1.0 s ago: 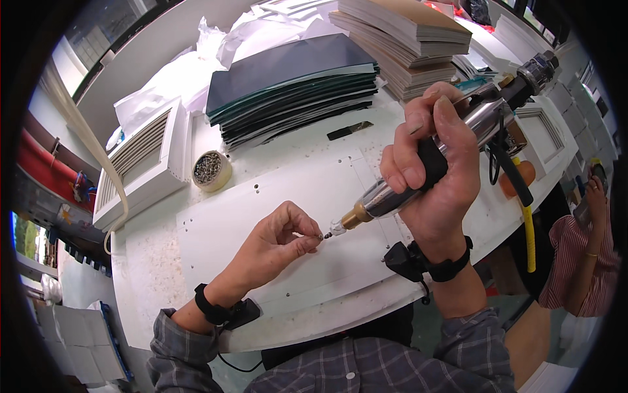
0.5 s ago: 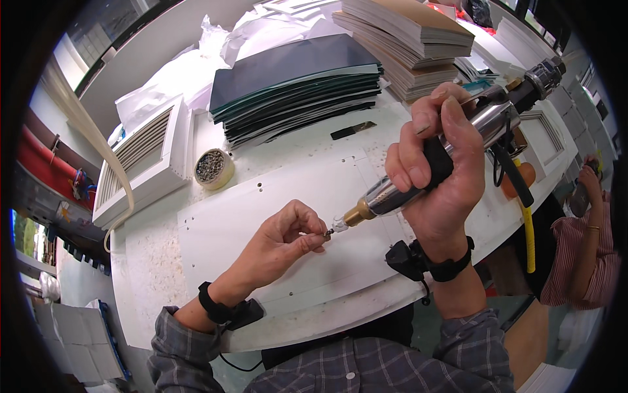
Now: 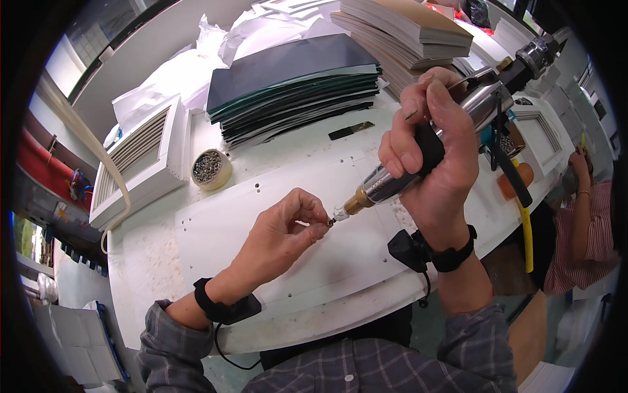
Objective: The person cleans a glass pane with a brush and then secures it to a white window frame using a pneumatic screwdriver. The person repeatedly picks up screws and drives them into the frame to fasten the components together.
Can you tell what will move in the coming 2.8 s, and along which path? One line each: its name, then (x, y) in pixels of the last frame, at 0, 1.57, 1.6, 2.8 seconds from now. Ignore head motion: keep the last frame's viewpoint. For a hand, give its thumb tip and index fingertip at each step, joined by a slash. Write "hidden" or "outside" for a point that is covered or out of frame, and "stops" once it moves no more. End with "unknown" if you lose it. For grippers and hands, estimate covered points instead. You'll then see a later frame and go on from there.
silver and black pneumatic screwdriver: (444, 135) (370, 72) (371, 71) (290, 211)
small metal screw: (330, 223) (355, 162) (354, 163) hidden
left hand: (325, 229)/(321, 217) (333, 170)/(342, 151) (333, 166)/(340, 148) (260, 288)/(247, 282)
right hand: (442, 86)/(421, 79) (336, 79)/(345, 91) (338, 74)/(346, 87) (259, 182)/(259, 173)

